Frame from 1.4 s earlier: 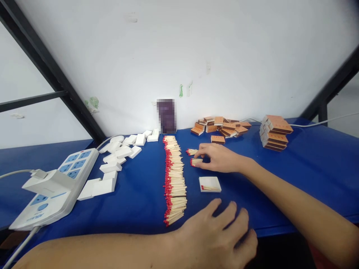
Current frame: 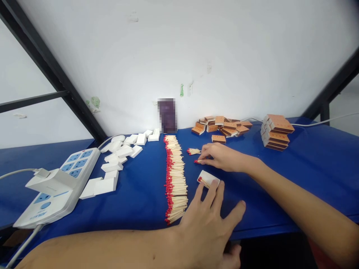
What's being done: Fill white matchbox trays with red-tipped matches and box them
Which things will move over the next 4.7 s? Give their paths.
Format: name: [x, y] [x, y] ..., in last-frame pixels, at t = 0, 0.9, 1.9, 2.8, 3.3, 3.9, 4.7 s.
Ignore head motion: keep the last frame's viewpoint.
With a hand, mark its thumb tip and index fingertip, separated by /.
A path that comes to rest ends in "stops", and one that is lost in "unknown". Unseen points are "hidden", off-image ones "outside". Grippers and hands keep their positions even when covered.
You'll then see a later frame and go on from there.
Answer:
small bunch of red-tipped matches: [201, 161] [203, 158] [204, 156] [202, 158] [205, 172] [204, 176] [206, 176]
left hand: [242, 247]/[243, 201] [239, 247]/[240, 213] [240, 249]/[245, 214] stops
right hand: [198, 162]/[199, 165] [202, 160]/[200, 162] [206, 159]/[201, 160] [204, 160]/[200, 162] [206, 177]/[204, 178] [204, 179]/[202, 179] [210, 185]/[206, 176]

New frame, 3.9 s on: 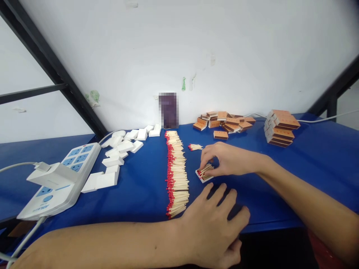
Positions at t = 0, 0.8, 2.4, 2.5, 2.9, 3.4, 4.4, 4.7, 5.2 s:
right hand: [206, 174]/[203, 175] [212, 181]/[208, 171] [230, 251]/[206, 258] [230, 255]/[200, 259] [240, 258]/[223, 259] [200, 147]/[194, 142] [201, 154]/[200, 155] [201, 152]/[196, 152] [200, 150]/[197, 152]

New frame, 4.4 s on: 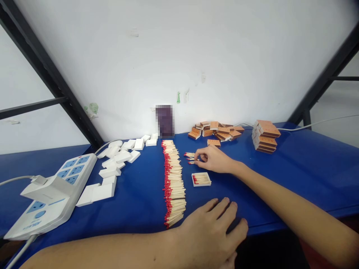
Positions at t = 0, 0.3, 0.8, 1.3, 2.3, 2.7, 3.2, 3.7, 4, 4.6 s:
right hand: [196, 162]/[196, 163] [196, 160]/[192, 160] [195, 158]/[192, 160] [194, 157]/[193, 161] [195, 157]/[194, 161] [195, 159]/[193, 162] [195, 157]/[190, 159] stops

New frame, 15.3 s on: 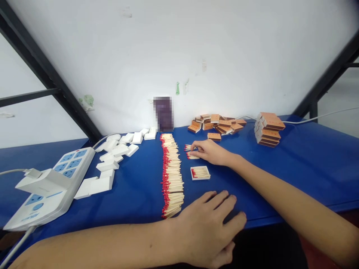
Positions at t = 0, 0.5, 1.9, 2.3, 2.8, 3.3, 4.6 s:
small bunch of red-tipped matches: [193, 155] [193, 155] [197, 158] [199, 156] [196, 156] [195, 155] [198, 171]
right hand: [190, 153]/[192, 153] [190, 154]/[192, 154] [197, 157]/[196, 158] [198, 156]/[197, 158] [195, 158]/[193, 160] [197, 158]/[193, 159] [196, 168]/[199, 170]

